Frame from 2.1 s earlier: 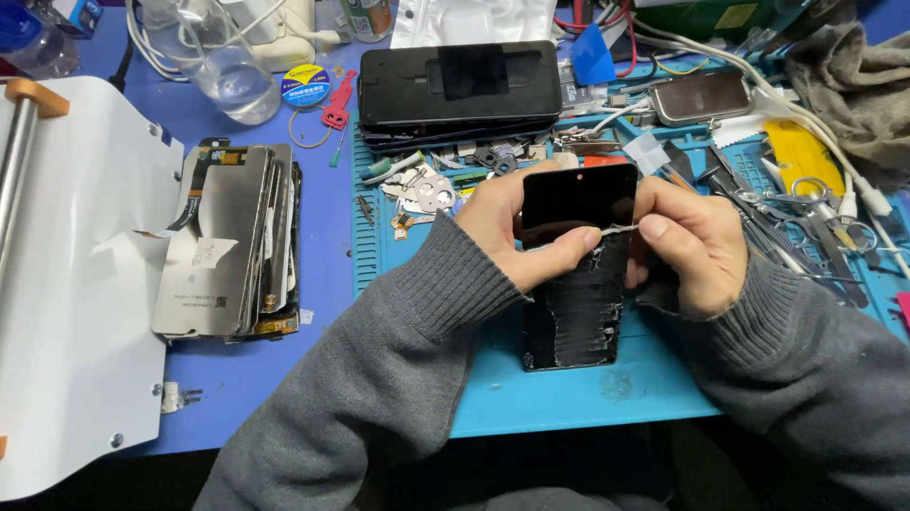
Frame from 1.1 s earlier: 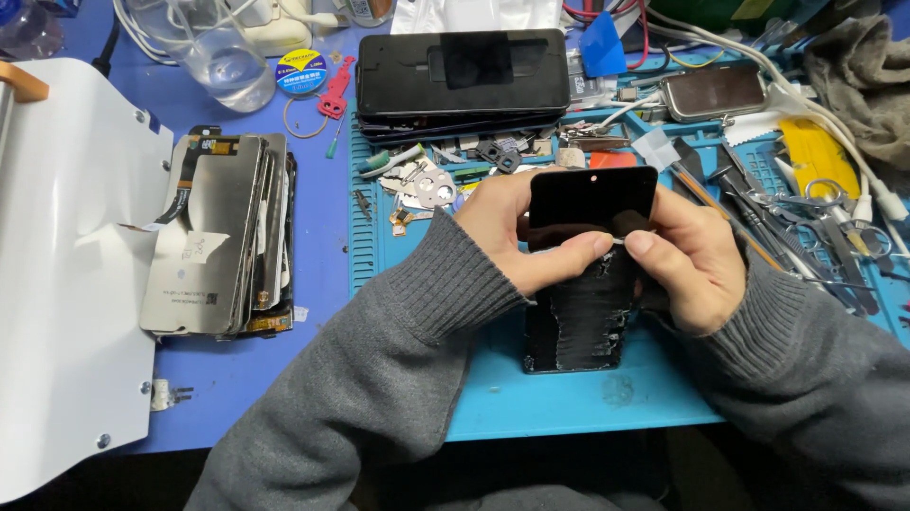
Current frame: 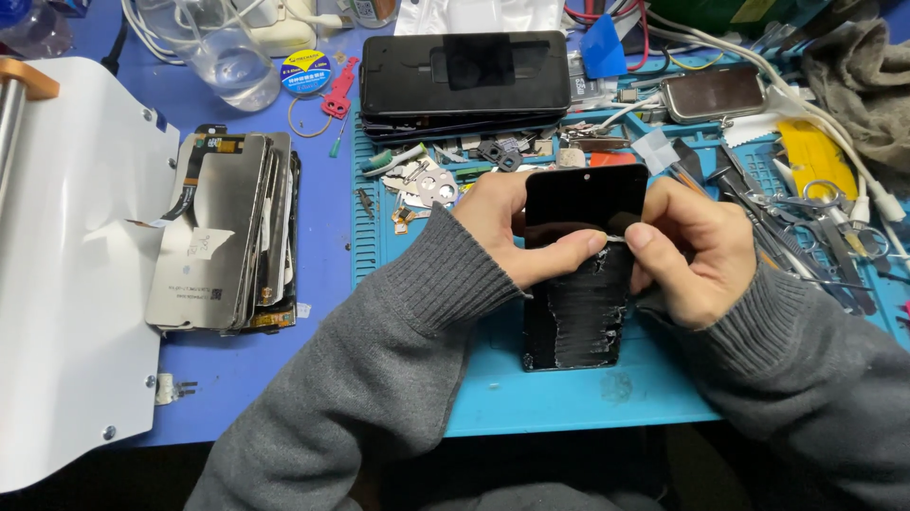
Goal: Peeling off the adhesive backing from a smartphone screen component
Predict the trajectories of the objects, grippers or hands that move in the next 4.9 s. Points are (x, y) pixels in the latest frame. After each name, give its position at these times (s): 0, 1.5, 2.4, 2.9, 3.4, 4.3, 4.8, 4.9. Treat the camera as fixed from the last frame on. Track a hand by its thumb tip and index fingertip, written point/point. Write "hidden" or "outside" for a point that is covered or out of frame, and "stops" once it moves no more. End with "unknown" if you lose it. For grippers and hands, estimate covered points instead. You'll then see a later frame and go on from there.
left hand: (596, 238)/(592, 223) (596, 225)/(603, 201) (592, 217)/(605, 171) (601, 241)/(601, 210) (603, 249)/(605, 208) (600, 256)/(604, 213) (592, 256)/(607, 209) (592, 256)/(607, 216)
right hand: (632, 228)/(643, 248) (618, 241)/(595, 194) (607, 242)/(590, 185) (614, 240)/(593, 186) (631, 239)/(596, 231) (640, 259)/(590, 233) (634, 246)/(604, 246) (643, 247)/(598, 247)

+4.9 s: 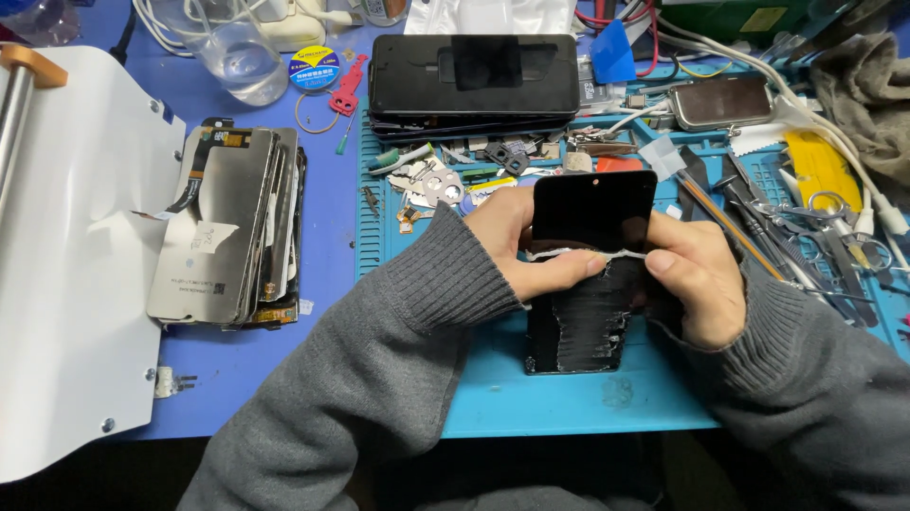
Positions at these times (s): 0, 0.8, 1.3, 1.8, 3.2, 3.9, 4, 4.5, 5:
black smartphone screen panel: (584, 274) (583, 274) (584, 275) (602, 283) (587, 270) (582, 270) stops
rolled whitish adhesive film strip: (589, 253) (582, 253) (583, 254) (607, 262) (588, 249) stops
left hand: (603, 260)/(619, 220) (611, 265)/(617, 229) (610, 270)/(605, 230) (602, 249)/(563, 225) (575, 248)/(581, 215) (562, 252)/(578, 187) (561, 244)/(579, 187) (570, 245)/(577, 233) (573, 238)/(579, 218)
right hand: (654, 253)/(608, 251) (624, 249)/(621, 265) (619, 248)/(597, 188) (629, 257)/(607, 198) (597, 241)/(597, 201) (586, 240)/(590, 207) (585, 240)/(592, 202) (603, 239)/(590, 188) (587, 252)/(591, 172)

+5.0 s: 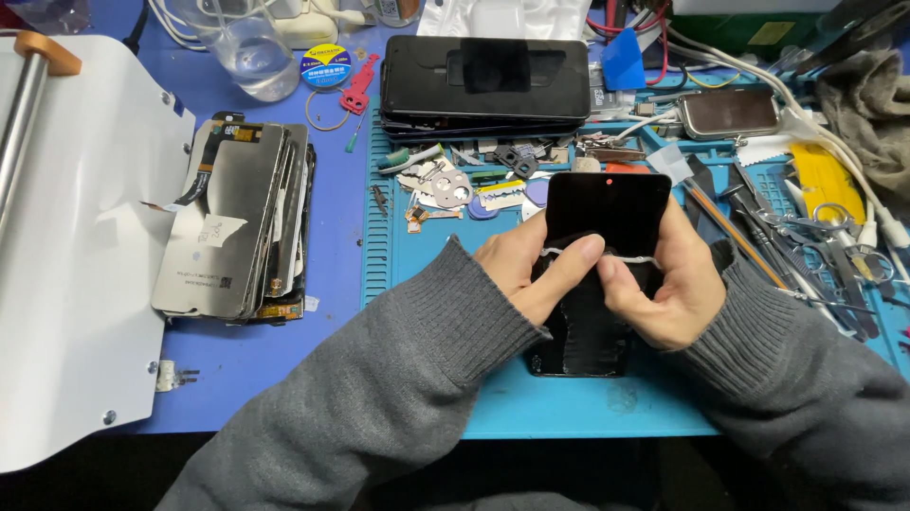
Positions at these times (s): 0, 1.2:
left hand: (592, 245)/(595, 224) (585, 262)/(593, 189)

